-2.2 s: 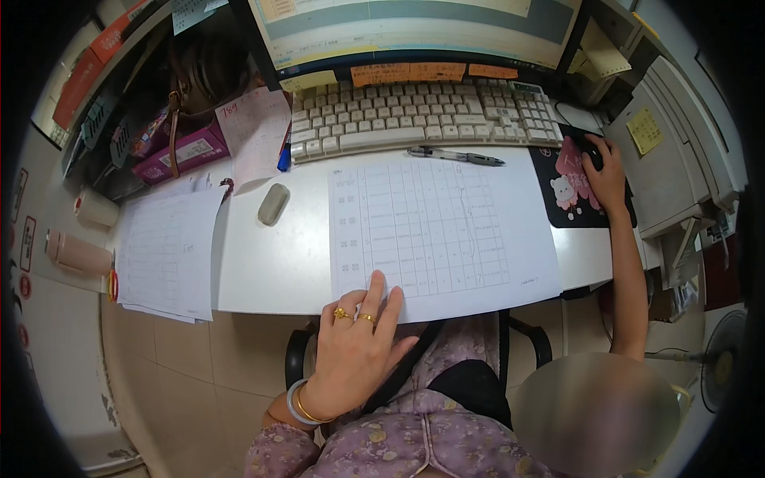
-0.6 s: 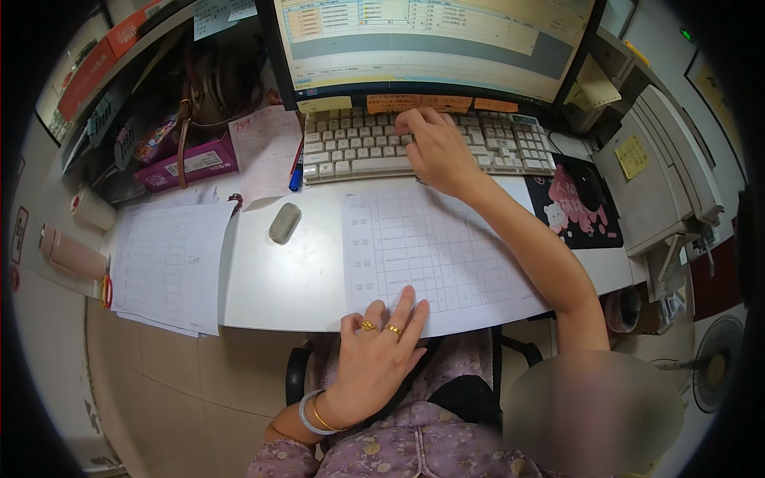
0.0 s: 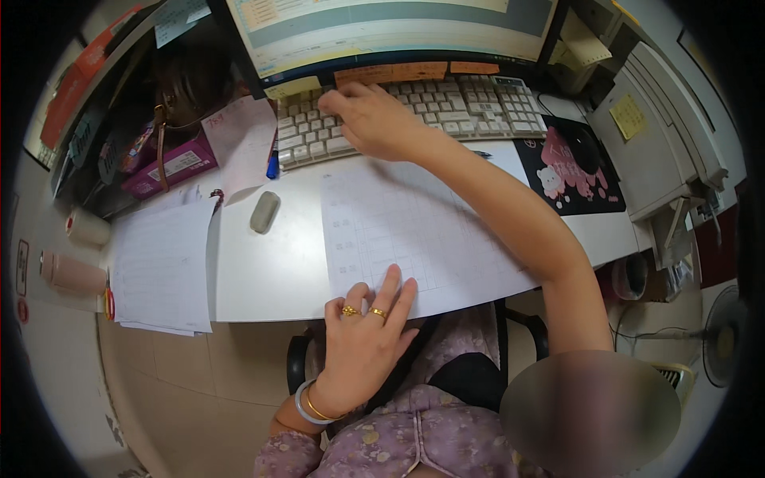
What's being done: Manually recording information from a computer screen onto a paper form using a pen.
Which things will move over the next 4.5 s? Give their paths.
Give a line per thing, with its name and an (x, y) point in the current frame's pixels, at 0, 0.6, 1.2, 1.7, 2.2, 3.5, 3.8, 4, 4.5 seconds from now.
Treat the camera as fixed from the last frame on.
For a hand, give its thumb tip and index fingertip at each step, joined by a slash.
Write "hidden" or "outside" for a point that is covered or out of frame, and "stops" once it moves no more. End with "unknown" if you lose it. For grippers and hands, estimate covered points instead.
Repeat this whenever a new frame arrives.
right hand: (344, 124)/(323, 108) (538, 114)/(533, 108) (514, 120)/(512, 116) (541, 114)/(541, 108) (565, 151)/(570, 130) (566, 149)/(569, 131) (565, 148)/(568, 129) (567, 146)/(571, 124) (464, 110)/(458, 92)

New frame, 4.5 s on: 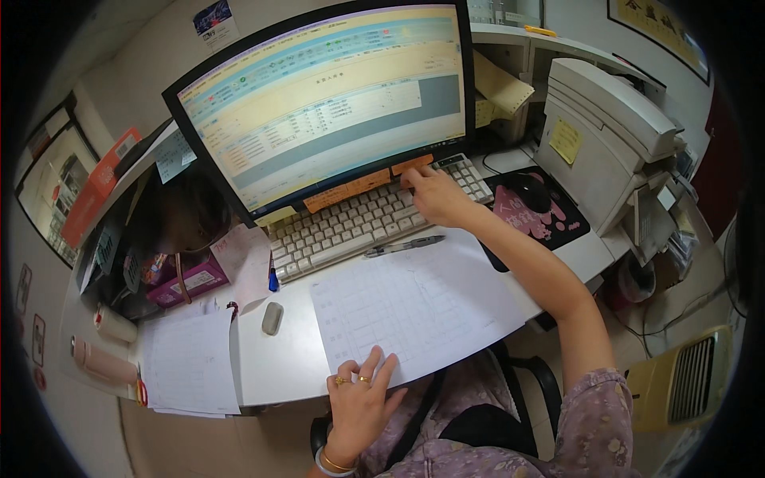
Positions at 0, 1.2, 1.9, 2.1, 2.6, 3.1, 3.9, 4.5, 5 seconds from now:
right hand: (413, 198)/(405, 183) (516, 193)/(515, 175) stops

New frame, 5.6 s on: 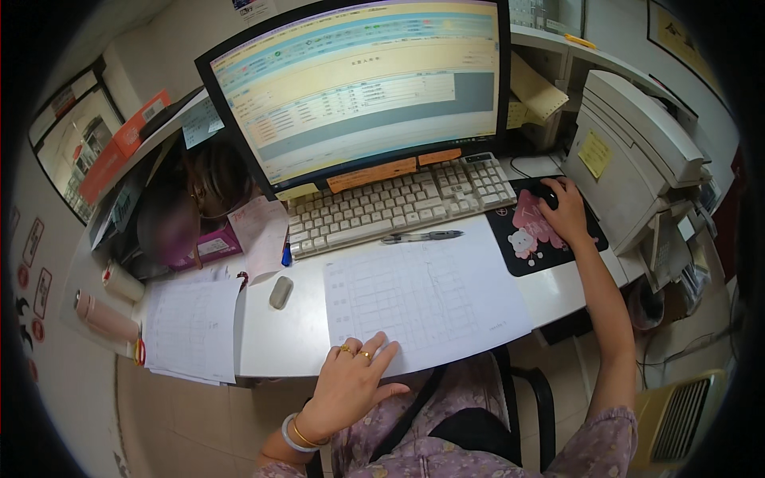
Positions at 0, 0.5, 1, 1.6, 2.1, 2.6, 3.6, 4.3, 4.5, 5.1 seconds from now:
left hand: (400, 391)/(390, 347) (397, 390)/(389, 348) (391, 387)/(389, 348) (390, 385)/(386, 347) (366, 297)/(352, 253) (357, 256)/(338, 228) (347, 280)/(338, 240) (346, 285)/(339, 244) (342, 279)/(337, 239) (344, 281)/(342, 239)
right hand: (539, 202)/(542, 181) (539, 203)/(543, 179) (539, 200)/(542, 177) (540, 198)/(544, 174) (544, 200)/(548, 176) (543, 202)/(546, 177) (542, 202)/(542, 180) (543, 202)/(544, 182) (544, 196)/(545, 177) (527, 191)/(520, 182)

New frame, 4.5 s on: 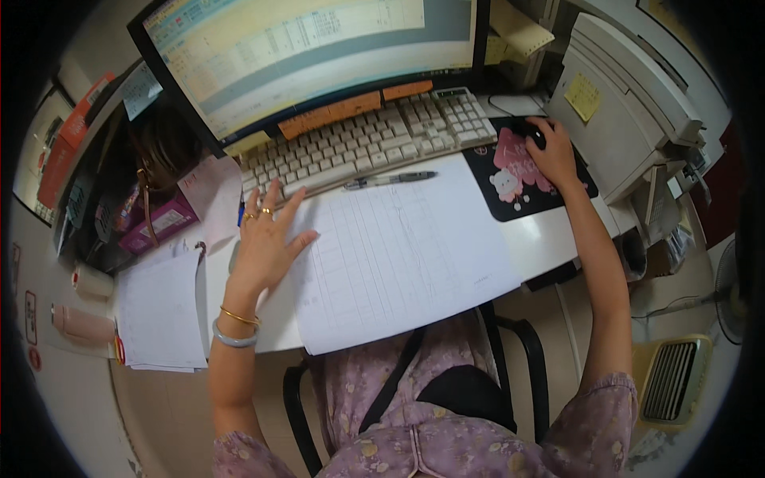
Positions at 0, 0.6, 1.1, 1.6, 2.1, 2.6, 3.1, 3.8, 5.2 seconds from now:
black and clear pen: (391, 179) (391, 179) (391, 179) (391, 179) (391, 179) (391, 179) (392, 191) (366, 240) (390, 187)
black computer mouse: (534, 134) (519, 128) (519, 128) (531, 138) stops
right hand: (527, 140)/(527, 119) (509, 132)/(501, 122) (487, 125)/(480, 110) (526, 146)/(526, 125) unknown

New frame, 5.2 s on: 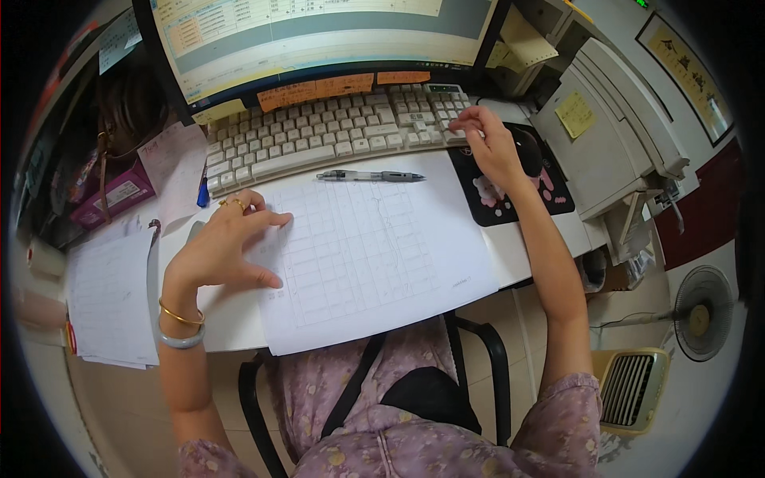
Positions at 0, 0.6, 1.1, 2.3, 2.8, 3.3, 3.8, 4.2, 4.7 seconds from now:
black computer mouse: (526, 153) (526, 153) (526, 153) (526, 153) (526, 153) (514, 133) (519, 143) stops
right hand: (467, 128)/(463, 120) (475, 115)/(474, 106) (469, 118)/(463, 113) (472, 126)/(469, 124) (476, 124)/(475, 121) (511, 142)/(512, 123) stops

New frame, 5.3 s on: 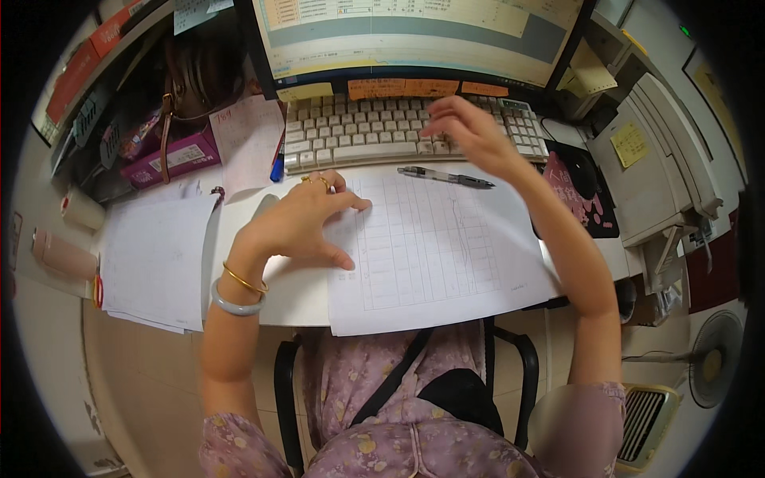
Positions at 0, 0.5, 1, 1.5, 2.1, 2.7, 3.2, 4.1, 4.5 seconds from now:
right hand: (440, 123)/(428, 115) (398, 135)/(387, 124) (472, 121)/(471, 105) (538, 147)/(533, 140) (527, 143)/(524, 131) (534, 145)/(535, 132) (564, 175)/(570, 153) stops

